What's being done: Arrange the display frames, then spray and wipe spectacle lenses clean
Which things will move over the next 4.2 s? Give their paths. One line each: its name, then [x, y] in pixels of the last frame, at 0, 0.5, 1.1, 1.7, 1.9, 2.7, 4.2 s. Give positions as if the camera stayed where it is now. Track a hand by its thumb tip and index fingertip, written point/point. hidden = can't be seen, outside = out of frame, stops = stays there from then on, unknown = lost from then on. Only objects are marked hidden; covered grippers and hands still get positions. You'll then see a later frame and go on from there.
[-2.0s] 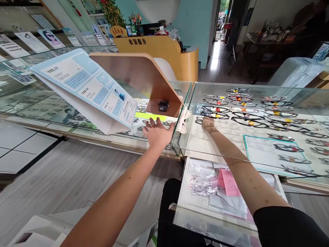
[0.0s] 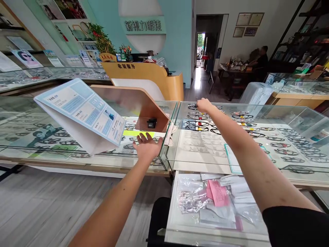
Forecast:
white display case drawer: [221, 207] [221, 207] [221, 207] [221, 207] [221, 207] [217, 190] [217, 182]

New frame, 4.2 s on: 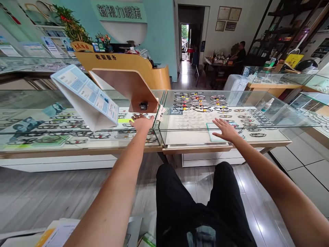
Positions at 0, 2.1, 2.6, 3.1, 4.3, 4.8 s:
black round-framed spectacles: [221, 109] [221, 109] [221, 109] [221, 109] [224, 111] [208, 89]
right hand: [211, 134]/[212, 121] [209, 132]/[210, 119] [211, 131]/[211, 119] [210, 130]/[211, 121] [210, 132]/[211, 122] [212, 114]/[211, 114]

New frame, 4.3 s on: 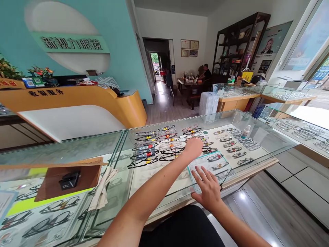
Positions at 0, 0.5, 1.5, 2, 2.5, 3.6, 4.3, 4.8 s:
black round-framed spectacles: [205, 149] [176, 135] [163, 134] [166, 137] [155, 132] [277, 143] [278, 161] [169, 124]
small white spray bottle: [247, 131] [247, 131] [247, 131] [247, 131] [247, 131] [247, 131] [201, 128] [154, 134]
left hand: [202, 149]/[200, 149] [176, 133]/[175, 137] [162, 139]/[161, 137] [165, 141]/[166, 139] [158, 137]/[156, 135] [244, 134]/[236, 122] [210, 128]/[202, 127] [161, 130]/[158, 131]
right hand: [195, 187]/[191, 171] [189, 170]/[188, 167] [169, 131]/[171, 136] [167, 134]/[176, 123] [175, 138]/[169, 127] [273, 147]/[269, 143] [279, 162]/[272, 161] [165, 129]/[164, 130]

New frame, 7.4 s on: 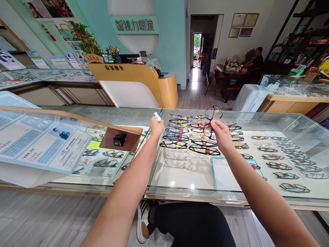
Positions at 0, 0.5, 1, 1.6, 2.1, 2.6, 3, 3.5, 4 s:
black round-framed spectacles: [210, 121] [213, 120] [211, 121] [209, 122] [210, 121] [210, 121] [213, 119] [205, 125] [206, 122]
wooden tabletop mirror: [100, 128] [100, 128] [93, 123] [92, 106] [94, 101] [99, 101] stops
beige cleaning cloth: [140, 154] [140, 154] [140, 154] [140, 154] [140, 154] [140, 153] [172, 132] [199, 140] [201, 138]
left hand: [163, 120]/[159, 118] [158, 127]/[150, 126] [140, 143]/[115, 135] [136, 126]/[117, 119] [129, 123]/[109, 114] [146, 142]/[139, 146] [175, 119]/[172, 122] [195, 124]/[198, 127] [195, 125]/[199, 131]
right hand: [210, 121]/[208, 126] [213, 119]/[209, 125] [210, 121]/[208, 127] [210, 121]/[208, 127] [209, 121]/[207, 127] [210, 121]/[207, 126] [213, 118]/[210, 124] [206, 126]/[201, 130] [207, 123]/[202, 125]

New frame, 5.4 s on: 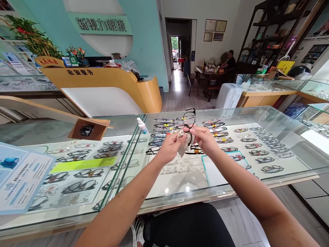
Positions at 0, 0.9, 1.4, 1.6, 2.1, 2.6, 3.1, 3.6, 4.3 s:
black round-framed spectacles: [188, 127] [190, 125] [189, 126] [188, 126] [190, 125] [180, 135] [183, 135] stops
beige cleaning cloth: [182, 143] [183, 139] [182, 143] [182, 139] [179, 142] [172, 143] [177, 134] [175, 140] [178, 139]
left hand: [190, 136]/[190, 139] [192, 136]/[189, 133] [188, 134]/[189, 136] [192, 136]/[189, 135] [178, 127]/[181, 135] [173, 124]/[174, 135] [187, 135]/[181, 130] [183, 130]/[175, 129] [186, 133]/[178, 131]
right hand: [189, 130]/[186, 134] [190, 127]/[184, 133] [190, 128]/[185, 133] [189, 129]/[184, 135] [192, 126]/[185, 131] [182, 138]/[179, 143] [183, 135]/[183, 143] [182, 138]/[181, 146] [182, 140]/[179, 147]

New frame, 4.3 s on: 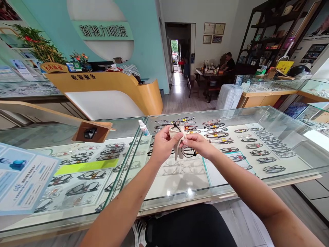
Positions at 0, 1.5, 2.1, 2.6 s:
black round-framed spectacles: [184, 139] [186, 134] [192, 132] [195, 96]
beige cleaning cloth: [178, 140] [171, 139] [168, 140] [129, 95]
left hand: [186, 134]/[178, 132] [161, 121]/[166, 130] [163, 120]/[166, 125] [171, 109]/[151, 70]
right hand: [182, 141]/[180, 147] [189, 134]/[186, 141] [196, 128]/[194, 136] [194, 83]/[192, 114]

